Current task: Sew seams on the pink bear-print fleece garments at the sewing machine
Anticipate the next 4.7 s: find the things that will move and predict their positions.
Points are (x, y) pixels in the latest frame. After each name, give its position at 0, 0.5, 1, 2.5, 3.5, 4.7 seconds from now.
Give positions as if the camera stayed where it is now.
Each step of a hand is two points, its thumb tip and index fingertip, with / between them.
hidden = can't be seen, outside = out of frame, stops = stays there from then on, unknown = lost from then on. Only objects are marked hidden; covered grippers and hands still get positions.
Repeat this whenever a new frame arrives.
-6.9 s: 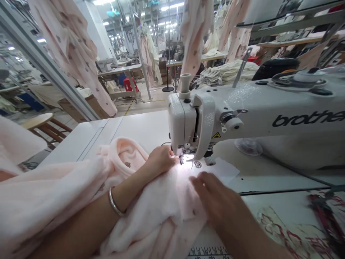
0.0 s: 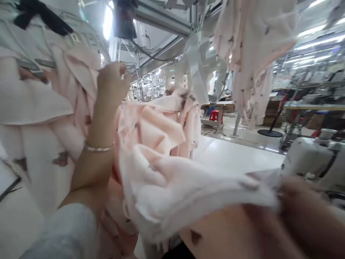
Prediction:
pink bear-print fleece garment: hidden (201, 188) (204, 193) hidden (226, 193) (231, 188)
left hand: (137, 72)/(131, 69) (201, 150)/(218, 137) (215, 121)/(228, 110) unknown

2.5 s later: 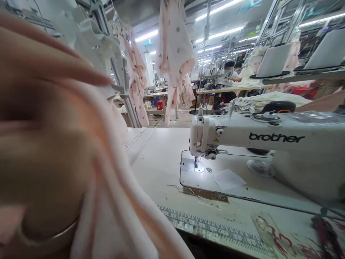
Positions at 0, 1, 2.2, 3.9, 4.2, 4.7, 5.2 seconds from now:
pink bear-print fleece garment: hidden (156, 182) (157, 176) (154, 173) (153, 174) (151, 176) (150, 175)

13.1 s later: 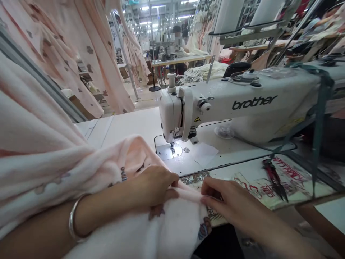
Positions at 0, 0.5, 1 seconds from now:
pink bear-print fleece garment: (111, 191) (121, 198) (132, 189)
left hand: (176, 192)/(172, 192) (197, 196)/(189, 187) (198, 190)/(192, 183)
right hand: (204, 197)/(207, 199) (210, 192)/(212, 190) (208, 186)/(210, 182)

